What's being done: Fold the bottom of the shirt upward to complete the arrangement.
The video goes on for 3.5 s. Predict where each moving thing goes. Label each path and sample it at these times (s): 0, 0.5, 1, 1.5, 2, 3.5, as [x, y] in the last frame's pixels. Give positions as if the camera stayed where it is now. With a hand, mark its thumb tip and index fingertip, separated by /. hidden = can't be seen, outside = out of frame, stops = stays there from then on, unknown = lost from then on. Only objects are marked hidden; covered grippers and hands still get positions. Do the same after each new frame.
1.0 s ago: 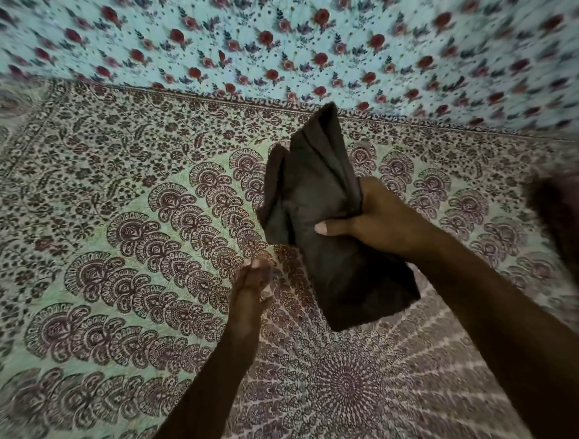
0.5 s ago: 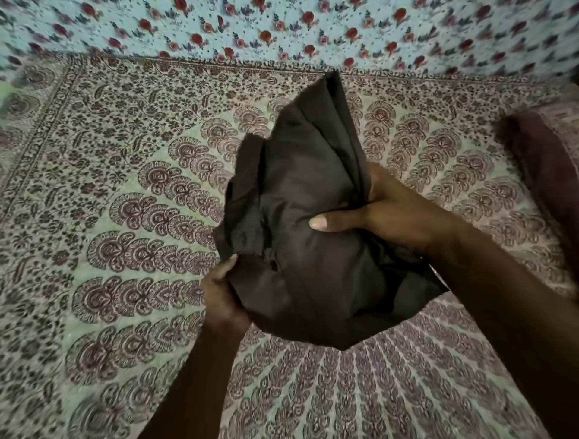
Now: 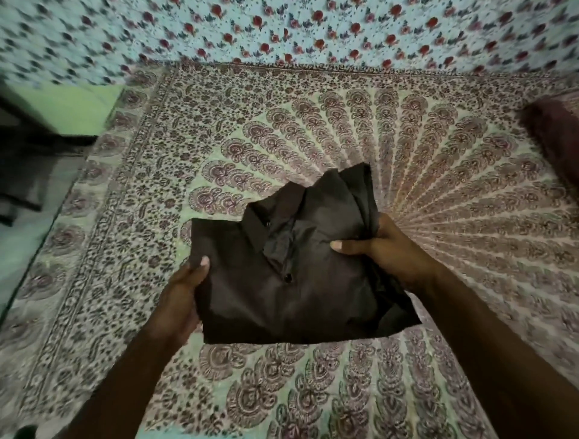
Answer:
dark brown folded shirt: [294, 270] [178, 328] [89, 323] [96, 327] [92, 330] [61, 327]
left hand: [210, 257]/[224, 250] [97, 309]/[103, 309] [14, 295]/[20, 292] [22, 353]/[23, 322] [43, 309]/[34, 299] [32, 309]/[39, 284]
right hand: [334, 244]/[326, 221] [216, 311]/[218, 288] [134, 313]/[138, 299] [128, 381]/[152, 332] [140, 299]/[162, 294] [108, 307]/[139, 291]

